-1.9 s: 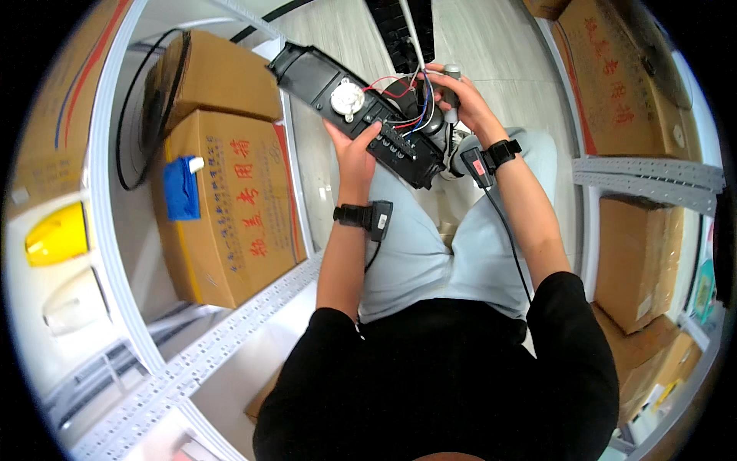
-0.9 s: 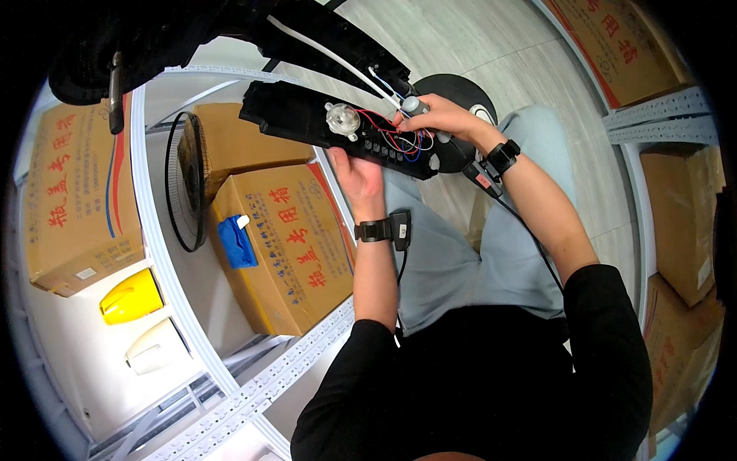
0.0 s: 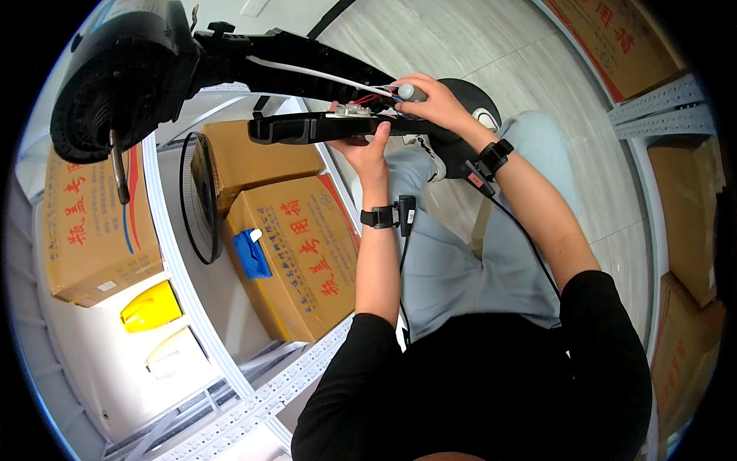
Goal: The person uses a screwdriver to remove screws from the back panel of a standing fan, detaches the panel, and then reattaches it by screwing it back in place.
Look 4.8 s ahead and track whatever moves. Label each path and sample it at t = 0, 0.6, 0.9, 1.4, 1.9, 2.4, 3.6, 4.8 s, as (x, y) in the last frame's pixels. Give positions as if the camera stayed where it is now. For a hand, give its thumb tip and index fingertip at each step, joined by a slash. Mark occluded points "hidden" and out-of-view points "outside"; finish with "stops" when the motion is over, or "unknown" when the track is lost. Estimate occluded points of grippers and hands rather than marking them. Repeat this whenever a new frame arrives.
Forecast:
black standing fan: (313, 69) (316, 77) (315, 79) (312, 85) (306, 92) (307, 92) (320, 82) (317, 82)
black fan switch panel: (340, 127) (330, 123) (334, 114) (333, 122) (328, 126) (327, 126) (330, 105) (328, 99)
gray-handled screwdriver: (411, 96) (418, 81) (420, 87) (408, 94) (414, 90) (418, 91) (416, 113) (407, 117)
left hand: (387, 124)/(328, 111) (373, 110)/(322, 112) (367, 102)/(320, 111) (372, 106)/(319, 117) (372, 107)/(317, 123) (370, 105)/(315, 124) (369, 74)/(320, 109) (356, 79)/(315, 106)
right hand: (398, 107)/(391, 87) (400, 85)/(402, 78) (402, 94)/(408, 87) (395, 103)/(393, 97) (400, 99)/(403, 93) (401, 100)/(403, 97) (405, 129)/(408, 92) (399, 123)/(403, 84)

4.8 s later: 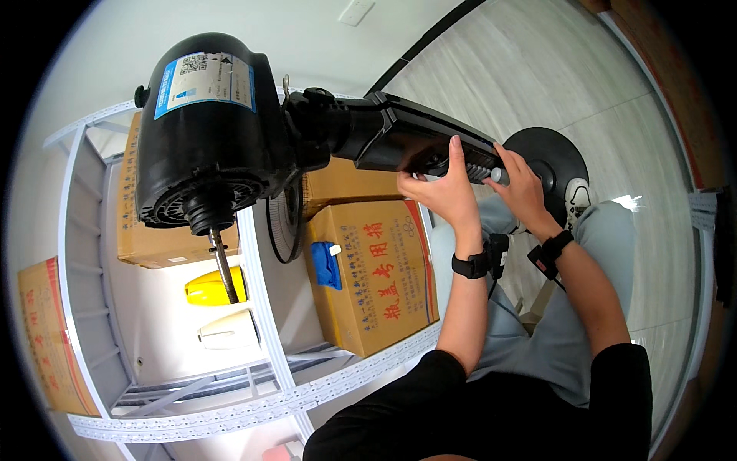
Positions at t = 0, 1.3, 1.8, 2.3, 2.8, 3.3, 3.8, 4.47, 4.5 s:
black standing fan: (415, 129) (416, 127) (420, 132) (417, 131) (438, 110) (481, 80) (480, 82) (474, 88) (474, 89)
black fan switch panel: (424, 149) (421, 141) (425, 146) (423, 145) (445, 122) (495, 95) (495, 95) (489, 101) (488, 101)
gray-handled screwdriver: (497, 177) (503, 172) (509, 168) (514, 166) (521, 162) (542, 171) (534, 159) (531, 154) (530, 151)
left hand: (452, 139)/(410, 157) (451, 126)/(393, 140) (436, 143)/(394, 141) (456, 170)/(444, 146) (485, 170)/(470, 147) (496, 165)/(488, 149) (499, 162)/(491, 147) (495, 164)/(485, 147) (495, 163)/(485, 146)
right hand: (490, 180)/(499, 143) (490, 174)/(503, 141) (491, 171)/(503, 148) (493, 168)/(503, 152) (500, 161)/(509, 147) (512, 144)/(519, 129) (514, 127)/(514, 127) (509, 126)/(511, 118) (508, 123)/(509, 113)

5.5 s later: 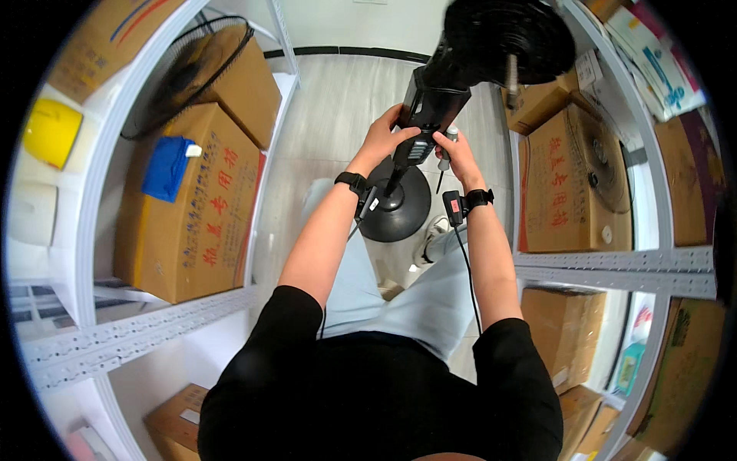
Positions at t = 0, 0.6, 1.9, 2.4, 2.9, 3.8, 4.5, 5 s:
black standing fan: (431, 109) (438, 100) (414, 74) (387, 106) (405, 115) (428, 99) (409, 99) (412, 98)
black fan switch panel: (431, 119) (438, 116) (410, 79) (382, 115) (396, 123) hidden hidden hidden
gray-handled screwdriver: (447, 153) (457, 151) (423, 125) (418, 162) (430, 173) (441, 138) stops
left hand: (417, 129)/(408, 106) (428, 121)/(425, 102) (444, 86)/(391, 44) (415, 118)/(392, 79) (426, 134)/(419, 94) (437, 120)/(449, 97) (430, 127)/(395, 97) (433, 127)/(408, 100)
right hand: (434, 133)/(433, 121) (443, 134)/(452, 124) (412, 125)/(432, 109) (406, 163)/(420, 136) (416, 175)/(428, 150) (424, 144)/(440, 111) (429, 117)/(422, 108) (433, 110)/(426, 124)

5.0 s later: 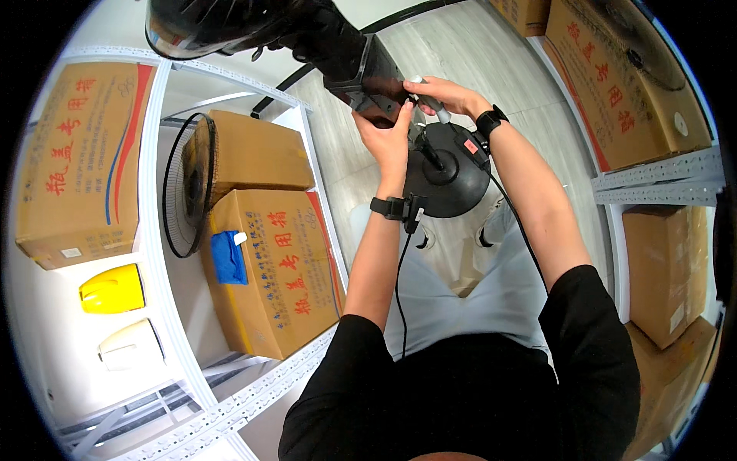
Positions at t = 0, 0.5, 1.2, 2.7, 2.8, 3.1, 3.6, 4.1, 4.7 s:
black standing fan: (374, 84) (374, 101) (382, 84) (407, 60) (397, 66) stops
gray-handled screwdriver: (430, 99) (430, 115) (434, 104) (464, 124) (464, 132) (489, 146) (486, 156) (490, 158) (490, 160)
left hand: (410, 103)/(366, 94) (403, 124)/(367, 104) (401, 115)/(385, 92) (429, 128)/(404, 107) (418, 130)/(392, 108) (311, 182)/(305, 174) (263, 320)/(256, 328) (261, 323)/(260, 321) (247, 340)/(249, 339)
right hand: (401, 83)/(409, 99) (402, 101)/(406, 114) (412, 98)/(413, 92) (448, 106)/(443, 99) (454, 103)/(447, 103) (502, 114)/(489, 128) (490, 123)/(486, 137) (494, 123)/(491, 140) (493, 126)/(492, 139)

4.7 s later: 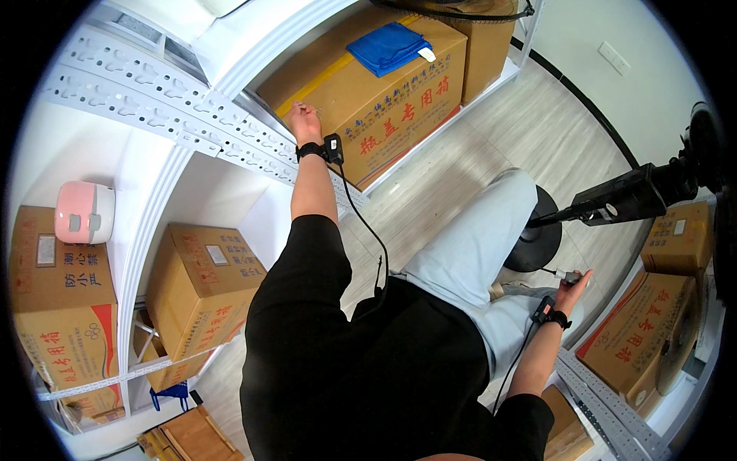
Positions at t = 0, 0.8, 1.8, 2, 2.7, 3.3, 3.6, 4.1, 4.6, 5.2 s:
gray-handled screwdriver: (567, 275) (567, 277) (567, 278) (565, 276) (565, 276) (565, 277) (567, 279) (567, 277) (565, 275) (584, 269)
bunch of small screws: (303, 108) hidden hidden hidden hidden (303, 107) (304, 105) hidden hidden (550, 202)
left hand: (293, 102)/(297, 104) (327, 104)/(308, 110) (332, 103)/(320, 102) (327, 104)/(317, 102) (304, 95)/(306, 96) (296, 96)/(297, 104) (302, 93)/(300, 102) (304, 111)/(306, 114) (327, 113)/(328, 112) (553, 189)/(556, 194)
right hand: (593, 272)/(581, 272) (592, 273)/(581, 272) (592, 274)/(580, 274) (592, 273)/(578, 274) (590, 271)/(578, 272) (592, 273)/(580, 274) (592, 274)/(581, 275) (592, 273)/(580, 273) (590, 277)/(578, 274) (598, 288)/(593, 275)

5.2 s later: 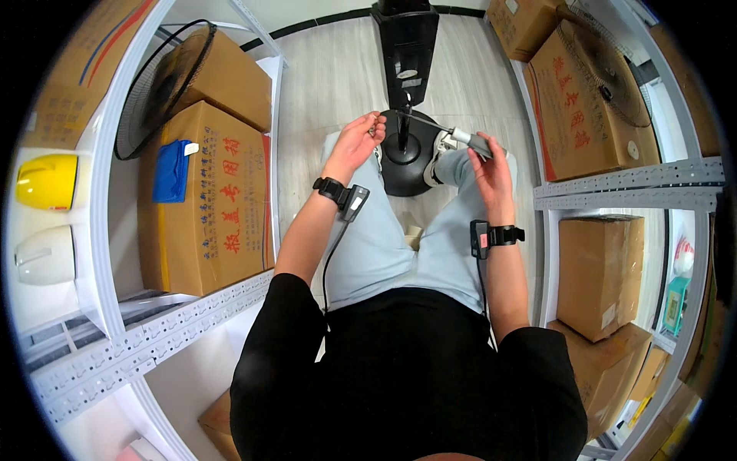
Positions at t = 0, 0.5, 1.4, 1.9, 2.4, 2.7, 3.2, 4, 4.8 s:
gray-handled screwdriver: (465, 138) (444, 146) (417, 164) (415, 157) (412, 152) stops
bunch of small screws: (372, 130) (382, 128) (389, 128) (388, 126) (389, 121) (387, 121) (385, 121) stops
left hand: (370, 115)/(377, 114) (380, 112)/(388, 113) (393, 115)/(398, 116) (395, 116)/(399, 113) (393, 117)/(389, 93) stops
right hand: (494, 138)/(480, 133) (457, 150)/(454, 142) (412, 175)/(415, 170) (412, 167)/(415, 163) (419, 158)/(414, 157) (419, 157)/(416, 157) stops

